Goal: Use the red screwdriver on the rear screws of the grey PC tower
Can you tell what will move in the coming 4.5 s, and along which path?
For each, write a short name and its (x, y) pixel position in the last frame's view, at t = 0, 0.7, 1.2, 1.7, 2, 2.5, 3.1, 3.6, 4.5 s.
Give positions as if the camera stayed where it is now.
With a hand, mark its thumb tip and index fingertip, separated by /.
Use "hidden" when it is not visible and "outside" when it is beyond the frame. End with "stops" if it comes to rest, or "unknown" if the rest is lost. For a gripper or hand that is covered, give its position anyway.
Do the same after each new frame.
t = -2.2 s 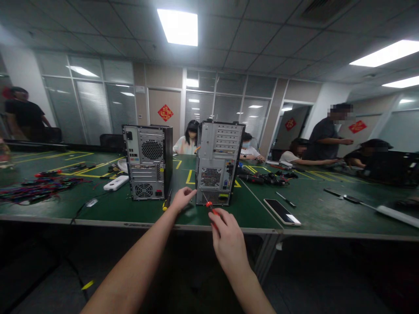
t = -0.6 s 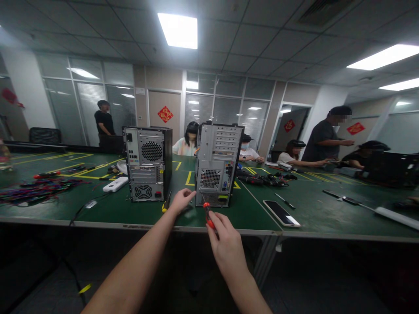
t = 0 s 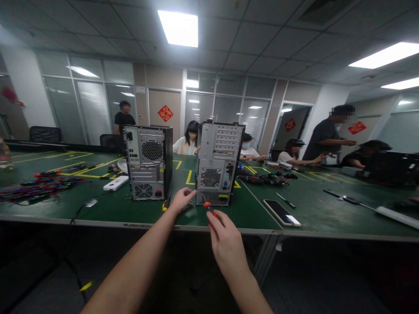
right hand: (214, 224)/(206, 213) (213, 227)/(200, 219) (216, 225)/(204, 216) (213, 222)/(208, 210) (212, 225)/(205, 213) (213, 226)/(202, 216) (209, 223)/(208, 213) (213, 223)/(208, 215) (209, 215)/(209, 210)

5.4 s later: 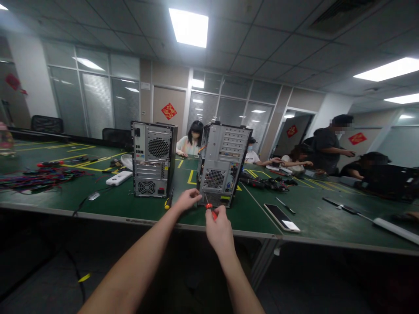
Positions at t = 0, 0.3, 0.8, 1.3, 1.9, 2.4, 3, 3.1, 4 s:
red screwdriver: (209, 207) (209, 207) (213, 210) (200, 218) (197, 214) (212, 214) stops
left hand: (202, 196)/(199, 198) (202, 197)/(199, 198) (196, 193)/(198, 194) (184, 188)/(189, 189) (184, 188)/(189, 190) (196, 194)/(199, 195) (202, 200)/(203, 198) (202, 199)/(203, 198) (201, 194)/(201, 193)
right hand: (211, 210)/(211, 214) (210, 212)/(212, 216) (215, 215)/(217, 220) (204, 224)/(204, 226) (199, 220)/(200, 220) (215, 218)/(217, 223) (217, 219)/(219, 225) (217, 219)/(219, 225) (215, 223)/(216, 225)

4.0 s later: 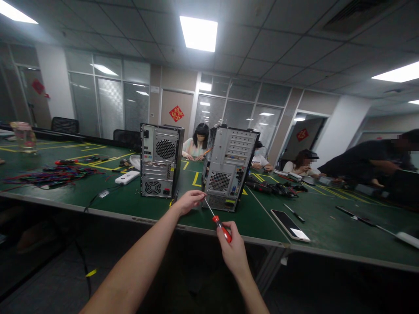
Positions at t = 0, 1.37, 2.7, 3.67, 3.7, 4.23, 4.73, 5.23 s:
red screwdriver: (216, 220) (221, 217) (236, 208) (234, 210) (234, 210) (234, 210) (235, 209) (259, 220)
left hand: (205, 196)/(206, 196) (203, 191)/(204, 194) (215, 185)/(212, 182) stops
right hand: (219, 227)/(220, 229) (223, 225)/(224, 222) (236, 208)/(238, 209) (236, 208)/(237, 210) (236, 208)/(237, 210) (235, 208)/(237, 210) (235, 207)/(239, 210) (258, 227)/(261, 224)

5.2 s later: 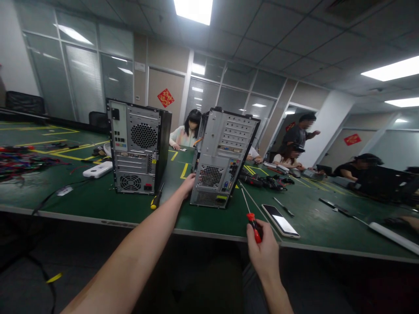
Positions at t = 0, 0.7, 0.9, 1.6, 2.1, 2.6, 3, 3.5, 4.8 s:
red screwdriver: (251, 217) (245, 224) (244, 223) (243, 221) (243, 221) (244, 218) stops
right hand: (250, 225)/(252, 222) (246, 233)/(247, 227) (246, 233)/(246, 226) (245, 231)/(245, 225) (245, 231)/(245, 225) (247, 228)/(245, 220) (245, 222)/(246, 221) stops

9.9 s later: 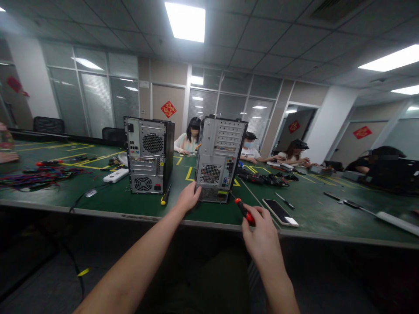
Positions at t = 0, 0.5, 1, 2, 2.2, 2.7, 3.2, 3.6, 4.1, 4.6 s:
right hand: (246, 217)/(243, 205) (248, 217)/(242, 211) (247, 217)/(242, 209) (244, 214)/(243, 209) (247, 218)/(243, 208) (247, 219)/(241, 208) (248, 219)/(242, 209) (245, 216)/(243, 208) (244, 216)/(245, 211) (244, 215)/(246, 216)

